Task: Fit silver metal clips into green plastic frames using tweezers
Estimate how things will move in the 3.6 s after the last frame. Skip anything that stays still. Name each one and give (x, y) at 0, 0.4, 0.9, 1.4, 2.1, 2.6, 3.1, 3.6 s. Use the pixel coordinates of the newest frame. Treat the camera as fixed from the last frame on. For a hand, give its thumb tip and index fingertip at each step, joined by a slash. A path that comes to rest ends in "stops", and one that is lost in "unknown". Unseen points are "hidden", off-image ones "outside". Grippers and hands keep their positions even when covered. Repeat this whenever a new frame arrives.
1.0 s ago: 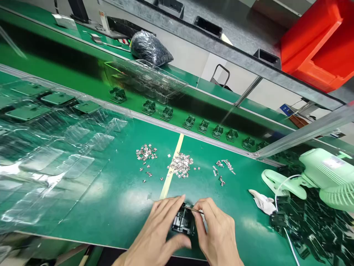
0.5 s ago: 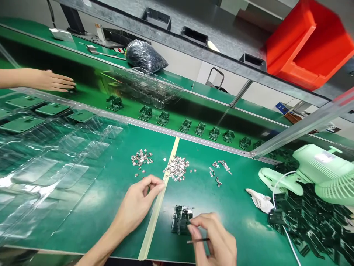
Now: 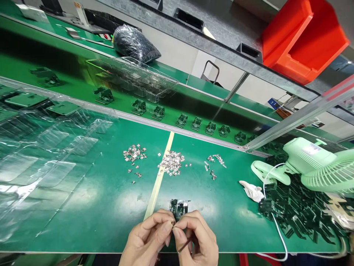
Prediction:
thin metal tweezers: (185, 245) (193, 229) (190, 212) (191, 215) (200, 219) (181, 259) (180, 259) (179, 255)
green plastic frame: (179, 209) (179, 216) (177, 220) (177, 220) (185, 232) (180, 256) (177, 261) (178, 256)
left hand: (169, 223)/(170, 227) (177, 217)/(178, 194) (174, 214)/(182, 197) (177, 214)/(184, 198) (180, 236)/(193, 202) (163, 243)/(187, 242) (155, 248)/(183, 245) (163, 246)/(180, 245)
right hand: (177, 226)/(174, 236) (189, 219)/(185, 225) (186, 211)/(185, 219) (185, 212)/(184, 217) (190, 215)/(192, 223) outside (183, 261)/(171, 264) (182, 264)/outside

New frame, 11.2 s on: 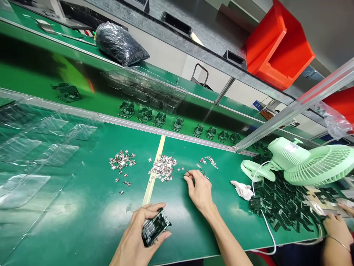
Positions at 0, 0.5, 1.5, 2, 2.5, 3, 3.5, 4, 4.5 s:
thin metal tweezers: (179, 193) (184, 168) (177, 218) (186, 206) (174, 233) (192, 224) (190, 217) (188, 219) (190, 221)
green plastic frame: (155, 227) (159, 223) (168, 235) (175, 213) (175, 213) (176, 214) (172, 225) (173, 225) (175, 230)
left hand: (164, 227)/(155, 218) (164, 232)/(160, 199) (169, 235)/(175, 212) (124, 195)/(126, 193) (153, 234)/(152, 244) (169, 229)/(168, 213) (172, 220)/(181, 200) (174, 220)/(181, 201) (174, 224)/(183, 205)
right hand: (188, 177)/(185, 179) (185, 166)/(183, 168) (182, 217)/(178, 224) (186, 205)/(185, 208) (165, 241)/(165, 241) (183, 229)/(184, 236) (186, 216)/(185, 223) (184, 218)/(183, 224) (184, 219)/(185, 225)

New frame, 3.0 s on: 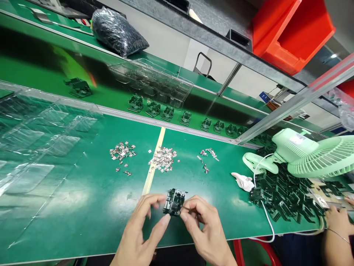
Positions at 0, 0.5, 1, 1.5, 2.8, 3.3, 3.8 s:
thin metal tweezers: (189, 212) (188, 206) (187, 208) (188, 209) (178, 250) (177, 252) (177, 248)
green plastic frame: (174, 202) (170, 213) (171, 213) (173, 218) (174, 252) stops
left hand: (167, 216)/(167, 202) (170, 208)/(179, 189) (172, 208)/(179, 190) (173, 212)/(182, 194) (165, 242)/(176, 244) (166, 242)/(174, 243) (164, 243)/(175, 241)
right hand: (181, 217)/(181, 223) (184, 205)/(183, 211) (182, 207)/(181, 212) (183, 207)/(183, 213) (184, 265)/(173, 252) (183, 259)/(171, 263) outside/(172, 249)

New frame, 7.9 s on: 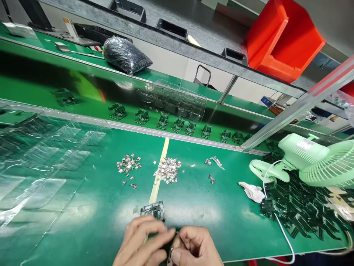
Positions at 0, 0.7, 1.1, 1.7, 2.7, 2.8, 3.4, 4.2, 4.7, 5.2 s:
thin metal tweezers: (176, 237) (176, 223) (181, 224) (173, 238) (184, 187) (185, 189) (182, 198) (178, 201) (167, 259) (176, 219)
green plastic frame: (153, 214) (153, 239) (152, 235) (156, 232) (156, 219) (155, 219) (158, 221) (156, 221) (157, 218) (159, 235)
silver metal clip: (170, 256) (169, 229) (166, 231) (168, 234) hidden hidden hidden hidden hidden hidden
small silver metal clip: hidden hidden hidden hidden (173, 187) (175, 193) (176, 199) (171, 232) outside hidden
right hand: (173, 245)/(176, 251) (169, 224)/(175, 233) (181, 230)/(172, 234) (177, 243)/(165, 239) (177, 188)/(179, 193) (177, 189)/(179, 195) (182, 202)/(178, 197) (178, 202)/(178, 206) outside/(168, 262) (176, 222)/(173, 230)

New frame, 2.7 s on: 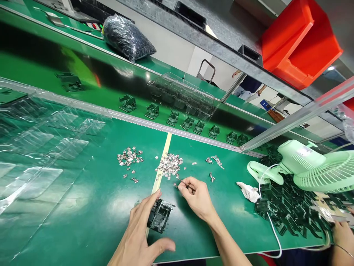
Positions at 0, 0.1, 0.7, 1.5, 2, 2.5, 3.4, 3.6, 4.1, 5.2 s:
thin metal tweezers: (186, 185) (188, 187) (184, 195) (180, 198) (173, 257) (180, 217) (197, 207) (198, 213) (162, 205) (194, 216)
green plastic frame: (159, 216) (158, 217) (161, 218) (159, 219) (162, 215) (163, 232) (177, 219) (177, 219) hidden (177, 227)
small silver metal clip: (175, 185) (177, 191) (178, 197) (174, 230) outside hidden hidden hidden hidden hidden
left hand: (170, 233)/(157, 194) (169, 229)/(161, 193) (172, 234)/(163, 195) (165, 229)/(161, 199) (161, 253)/(164, 265) (170, 244)/(168, 205) (135, 184)/(138, 180) (134, 181)/(135, 185) (136, 207)/(141, 209) (174, 220)/(185, 200)
right hand: (179, 186)/(180, 190) (180, 187)/(181, 193) (183, 199)/(180, 195) (180, 200)/(180, 203) outside/(173, 260) (180, 221)/(177, 228) (190, 210)/(190, 206) (194, 214)/(190, 213) (151, 206)/(151, 211) (190, 216)/(189, 223)

